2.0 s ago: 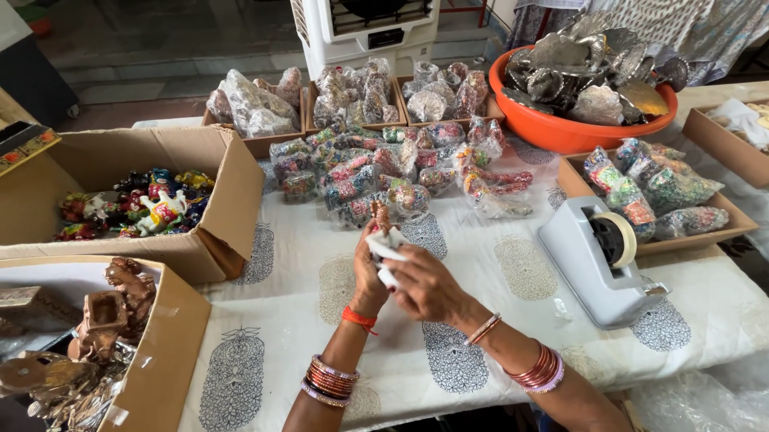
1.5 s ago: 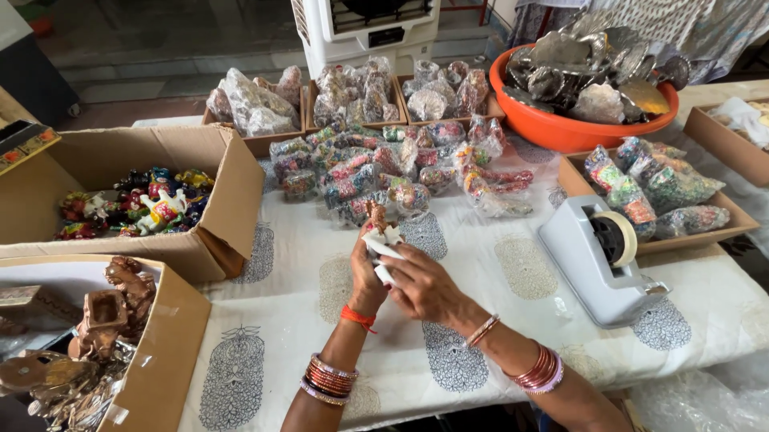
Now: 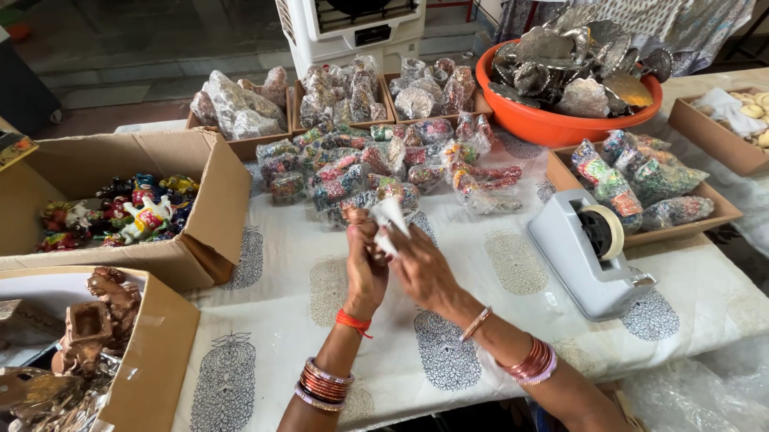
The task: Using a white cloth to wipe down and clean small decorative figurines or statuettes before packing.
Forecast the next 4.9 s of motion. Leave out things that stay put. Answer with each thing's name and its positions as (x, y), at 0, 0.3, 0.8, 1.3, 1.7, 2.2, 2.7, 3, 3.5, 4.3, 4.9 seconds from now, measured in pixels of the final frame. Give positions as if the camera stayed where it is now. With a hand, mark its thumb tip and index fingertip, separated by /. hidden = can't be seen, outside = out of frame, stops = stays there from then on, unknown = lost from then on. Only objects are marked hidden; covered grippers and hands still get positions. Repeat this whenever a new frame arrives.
small copper statuette: (367, 234) (356, 240) (360, 234) (362, 232) (391, 239) (386, 252) (369, 260) (376, 265) (376, 266) (389, 263) (389, 256)
white cloth: (389, 223) (375, 238) (385, 235) (386, 233) (406, 220) (393, 225) (379, 234) (392, 237) (390, 237) (394, 225) (396, 219)
left hand: (347, 232)/(368, 217) (342, 226)/(356, 218) (355, 226)/(355, 218) (355, 224)/(357, 215) (387, 233)/(384, 215) (377, 235)/(402, 232) (344, 228)/(381, 223) (354, 226)/(393, 224) (355, 227)/(395, 228) (360, 237)/(390, 237) (355, 228)/(390, 247)
right hand: (394, 258)/(386, 225) (381, 279)/(370, 248) (387, 265)/(380, 237) (389, 268)/(383, 237) (407, 251)/(400, 228) (397, 259)/(389, 230) (384, 275)/(374, 243) (387, 273)/(374, 243) (385, 275)/(377, 242) (392, 265)/(387, 233) (398, 250)/(389, 224)

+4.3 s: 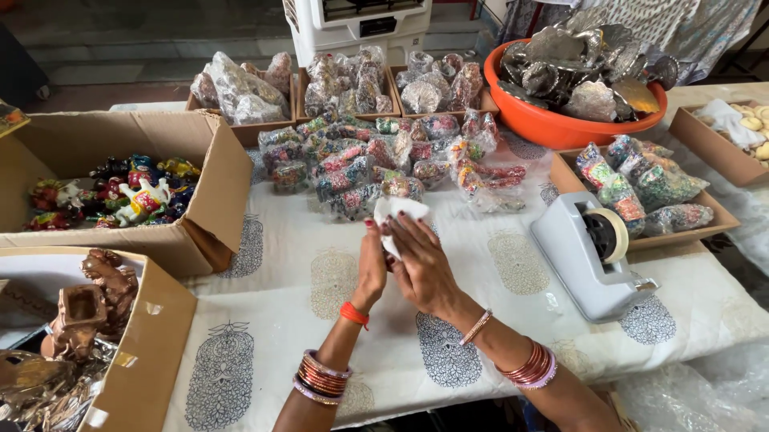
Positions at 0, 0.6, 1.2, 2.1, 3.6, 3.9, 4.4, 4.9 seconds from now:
small copper statuette: (388, 256) (389, 248) (396, 241) (377, 230) (390, 250) (404, 244) (409, 240) (411, 240)
white cloth: (398, 217) (399, 211) (406, 205) (393, 219) (398, 219) (416, 203) (414, 203) (428, 199)
left hand: (361, 228)/(390, 229) (356, 219)/(390, 239) (384, 225)/(396, 224) (370, 216)/(374, 221) (382, 220)/(403, 230) (391, 223)/(408, 229) (401, 230)/(406, 223) (395, 226)/(413, 226)
right hand: (394, 257)/(390, 225) (400, 243)/(392, 216) (413, 238)/(412, 205) (394, 259)/(390, 221) (405, 257)/(397, 235) (428, 227)/(416, 214) (431, 224)/(407, 226) (431, 228)/(423, 204)

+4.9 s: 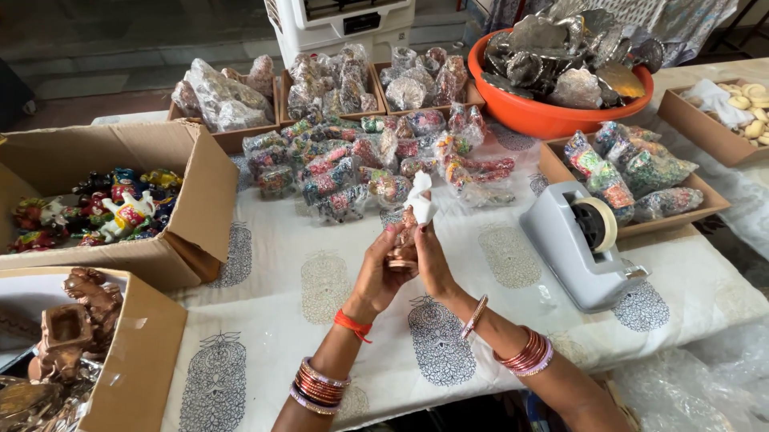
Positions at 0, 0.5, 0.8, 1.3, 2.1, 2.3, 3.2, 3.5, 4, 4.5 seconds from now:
small copper statuette: (404, 241) (395, 246) (384, 249) (403, 244) (357, 231) (376, 236) (353, 229) (394, 259) (377, 259) (360, 260)
white cloth: (419, 199) (411, 211) (392, 204) (400, 203) (371, 228) (384, 224) (371, 226) (404, 204) (366, 232) (363, 231)
left hand: (387, 228)/(406, 227) (389, 236)/(395, 224) (381, 230)/(387, 212) (397, 236)/(408, 229) (345, 227)/(351, 221) (363, 225)/(371, 222) (339, 222)/(354, 212) (388, 233)/(407, 229) (349, 228)/(367, 216) (329, 231)/(360, 219)
right hand: (423, 229)/(415, 205) (404, 250)/(411, 206) (388, 272)/(396, 216) (413, 233)/(417, 199) (376, 268)/(372, 233) (392, 248)/(384, 241) (374, 272)/(369, 235) (403, 246)/(401, 208) (381, 278)/(359, 242) (381, 268)/(365, 238)

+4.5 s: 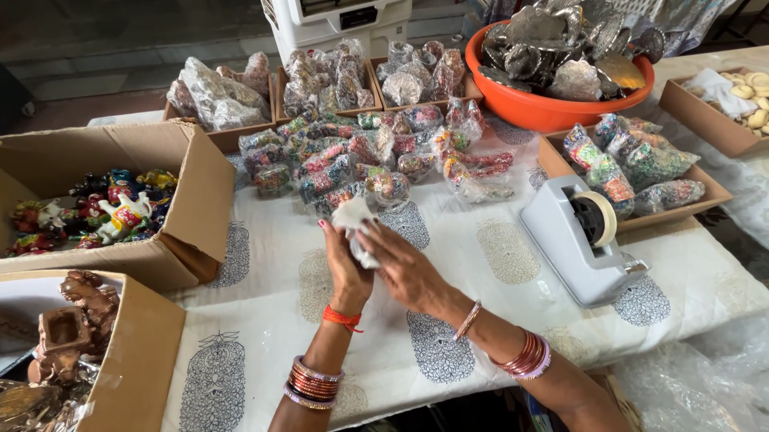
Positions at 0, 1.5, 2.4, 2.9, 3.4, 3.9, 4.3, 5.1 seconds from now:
small copper statuette: (354, 254) (359, 226) (354, 248) (357, 246) (356, 240) (370, 246) (377, 246) (382, 253)
white cloth: (356, 226) (377, 224) (360, 225) (360, 228) (362, 235) (379, 213) (385, 214) (385, 208)
left hand: (321, 226)/(353, 213) (326, 225)/(356, 209) (323, 228)/(353, 215) (325, 225)/(351, 213) (321, 225)/(349, 213) (350, 224)/(384, 218) (364, 220)/(381, 211) (380, 233)/(393, 229)
right hand: (375, 262)/(357, 233) (385, 254)/(376, 225) (379, 270)/(362, 235) (373, 275)/(356, 241) (369, 280)/(354, 250) (385, 256)/(377, 222) (391, 243)/(391, 206) (393, 244)/(391, 209)

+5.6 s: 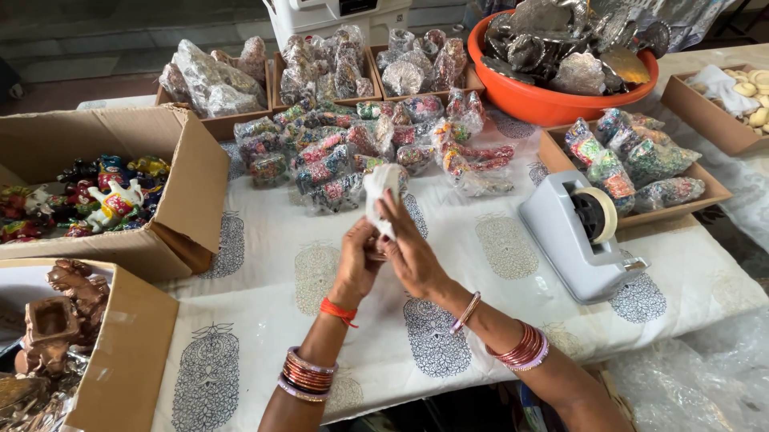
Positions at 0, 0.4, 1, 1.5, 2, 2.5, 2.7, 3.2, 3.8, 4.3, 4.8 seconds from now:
small copper statuette: (376, 245) (336, 214) (338, 212) (368, 242) (373, 229) (372, 224) (365, 219) (380, 219) (383, 219) (377, 220) (360, 216)
white cloth: (383, 196) (349, 227) (353, 222) (372, 203) (382, 201) (383, 206) (380, 219) (390, 218) (394, 222) (389, 232) (374, 221)
left hand: (368, 217)/(380, 216) (323, 211)/(345, 204) (331, 210)/(348, 198) (369, 217)/(382, 212) (363, 214)/(373, 209) (360, 214)/(369, 208) (354, 212)/(365, 209) (368, 213)/(376, 204) (374, 215)/(376, 202) (372, 218)/(368, 205) (361, 214)/(360, 203)
right hand: (385, 237)/(382, 200) (362, 271)/(349, 236) (366, 266)/(351, 231) (381, 245)/(373, 210) (387, 234)/(391, 195) (385, 233)/(384, 201) (383, 240)/(376, 216) (392, 229)/(381, 215) (396, 232)/(383, 230) (390, 241)/(381, 238) (379, 250)/(378, 216)

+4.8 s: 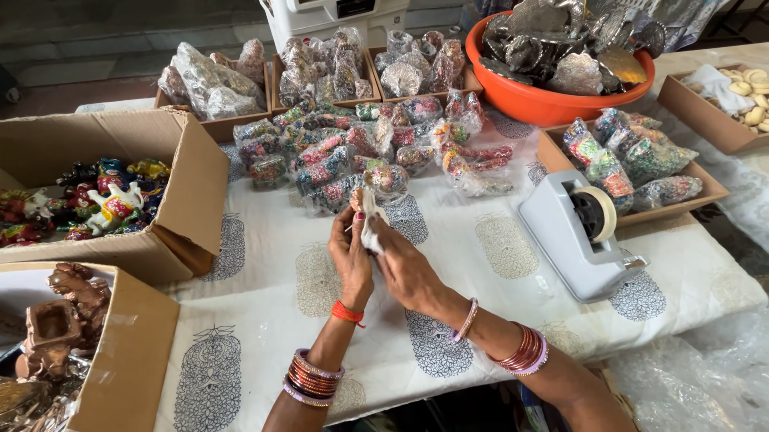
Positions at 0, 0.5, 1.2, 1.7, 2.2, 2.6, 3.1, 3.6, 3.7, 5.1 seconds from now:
small copper statuette: (358, 218) (343, 215) (365, 219) (369, 230) (376, 237) (382, 243) (392, 242) (382, 239) (396, 237) (381, 233)
white cloth: (371, 223) (364, 225) (384, 230) (379, 211) (355, 222) (381, 197) (393, 192) (388, 197) (397, 194) (388, 213)
left hand: (359, 217)/(357, 206) (336, 213)/(338, 204) (354, 217)/(352, 204) (365, 221)/(364, 208) (346, 221)/(350, 211) (374, 225)/(385, 217) (384, 224)/(396, 217) (372, 223)/(378, 213) (382, 223)/(392, 214) (373, 219)/(376, 216)
right hand: (377, 252)/(375, 219) (378, 253)/(372, 228) (386, 241)/(378, 233) (384, 246)/(384, 210) (368, 263)/(360, 228) (391, 235)/(391, 197) (400, 226)/(401, 190) (392, 233)/(396, 196) (410, 219)/(397, 202) (396, 232)/(377, 240)

